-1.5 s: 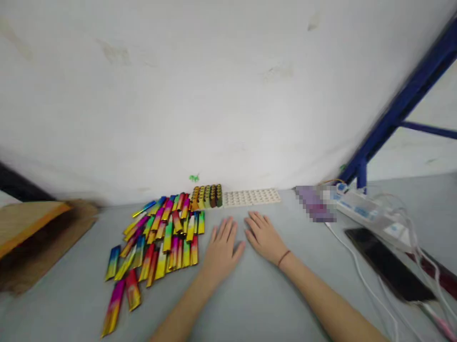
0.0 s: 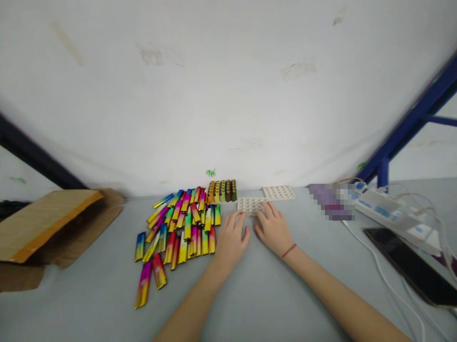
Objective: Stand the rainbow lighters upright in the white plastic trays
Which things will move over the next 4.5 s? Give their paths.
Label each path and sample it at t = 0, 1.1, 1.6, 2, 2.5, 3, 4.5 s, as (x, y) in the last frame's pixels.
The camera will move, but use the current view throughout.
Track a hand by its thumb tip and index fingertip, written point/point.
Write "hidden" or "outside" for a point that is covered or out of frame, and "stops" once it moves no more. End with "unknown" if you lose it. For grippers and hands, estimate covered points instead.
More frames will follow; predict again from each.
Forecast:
white plastic tray: (252, 205) (257, 245) (258, 245) (263, 238) (260, 236) (260, 235) (258, 238)
magenta and gold lighter: (144, 284) (144, 284) (140, 287) (184, 248) (232, 223) (230, 229) (239, 237)
left hand: (245, 227)/(247, 213) (186, 250)/(188, 238) (146, 283)/(141, 285) (195, 248)/(188, 245) (227, 208)/(236, 224) (229, 219)/(232, 233) (235, 225)/(239, 238)
right hand: (257, 222)/(256, 215) (273, 259)/(263, 234) (273, 259)/(264, 232) (277, 250)/(268, 226) (276, 250)/(266, 224) (275, 250)/(267, 224) (250, 245)/(241, 229)

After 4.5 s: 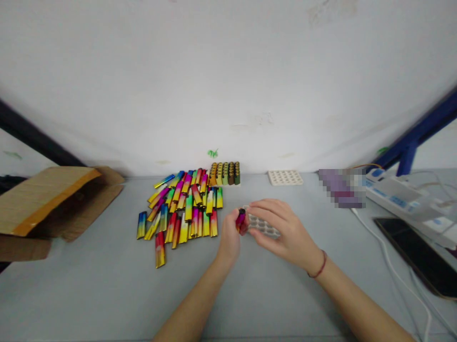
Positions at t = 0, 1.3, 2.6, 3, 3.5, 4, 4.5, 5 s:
white plastic tray: (262, 224) (262, 224) (263, 218) (264, 217) (264, 218) (268, 218) stops
magenta and gold lighter: (241, 221) (234, 218) (243, 205) (239, 198) (252, 199) (276, 201) (276, 200) (274, 197)
left hand: (238, 208)/(242, 222) (232, 205)/(237, 221) (248, 205)/(245, 202) (245, 198)/(241, 195) (257, 200)/(253, 197) (276, 201)/(276, 197) (277, 203)/(277, 197) (267, 210)/(266, 198)
right hand: (253, 230)/(245, 214) (267, 219)/(264, 216) (272, 234)/(269, 204) (273, 232)/(270, 204) (272, 233)/(271, 198) (272, 233)/(272, 206) (272, 233)/(272, 206) (272, 230)/(272, 202)

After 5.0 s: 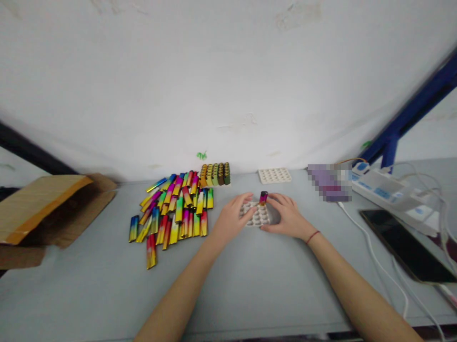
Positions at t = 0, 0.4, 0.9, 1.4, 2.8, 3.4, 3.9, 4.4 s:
white plastic tray: (256, 215) (251, 210) (251, 209) (250, 209) (248, 210) (247, 209) (243, 212) (248, 214)
red and gold lighter: (151, 252) (152, 252) (152, 252) (146, 219) (225, 207) (221, 205) (223, 200) (246, 200)
left hand: (254, 209)/(254, 197) (181, 223)/(186, 223) (155, 242)/(152, 247) (152, 217)/(145, 219) (222, 194)/(226, 210) (218, 196)/(222, 207) (219, 189)/(224, 192) (251, 201)/(254, 197)
right hand: (262, 228)/(261, 201) (262, 222)/(263, 200) (262, 221)/(264, 199) (261, 220)/(263, 199) (259, 220)/(257, 197) (259, 220)/(258, 197) (253, 223)/(252, 200) (253, 224)/(252, 200)

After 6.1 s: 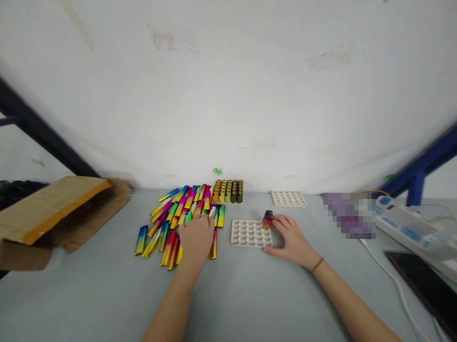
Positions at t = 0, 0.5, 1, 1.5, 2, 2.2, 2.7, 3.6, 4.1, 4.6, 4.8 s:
white plastic tray: (251, 233) (253, 234) (252, 234) (253, 234) (253, 235) (253, 234) (253, 234) (257, 238) (259, 239) (261, 239) (254, 234)
silver and gold lighter: hidden (226, 214) (225, 220) (225, 224) (222, 222) (223, 221) (222, 220) (262, 229) (268, 234) (269, 228) (269, 228)
left hand: (209, 218)/(209, 223) (230, 209)/(229, 206) (222, 207)/(230, 218) (223, 209)/(227, 228) (221, 207)/(226, 226) (222, 211)/(225, 226) (218, 206)/(227, 223) (262, 231)/(267, 224) (265, 231)/(267, 225) (262, 232)/(269, 219) (239, 219)/(242, 211)

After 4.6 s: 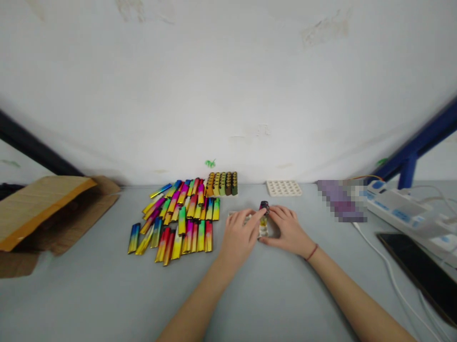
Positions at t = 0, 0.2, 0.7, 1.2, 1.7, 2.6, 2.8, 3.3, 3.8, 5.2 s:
white plastic tray: (257, 229) (250, 224) (248, 225) (248, 224) (249, 224) (250, 224) (249, 225) (248, 223) (251, 224) (242, 218)
green and gold lighter: (182, 221) (182, 221) (195, 219) (210, 217) (225, 214) (226, 220) (222, 221) (218, 220) (233, 213) (267, 221)
left hand: (257, 223)/(264, 209) (233, 211)/(236, 203) (183, 209)/(178, 218) (174, 203)/(171, 207) (224, 202)/(226, 211) (224, 213)/(227, 227) (219, 210)/(224, 225) (214, 209)/(219, 224) (237, 213)/(239, 208) (264, 228)/(269, 220)

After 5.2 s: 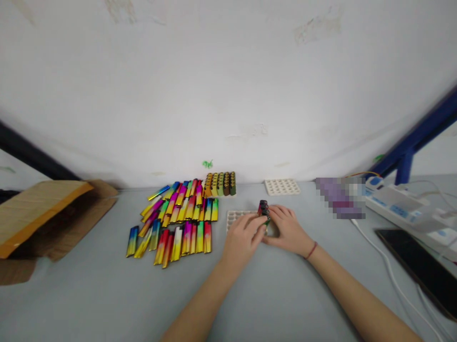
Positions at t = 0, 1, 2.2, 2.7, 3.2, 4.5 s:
white plastic tray: (241, 219) (248, 223) (248, 224) (249, 224) (249, 224) (244, 217)
blue and gold lighter: (133, 241) hidden (212, 219) (217, 222) (216, 223) (261, 229)

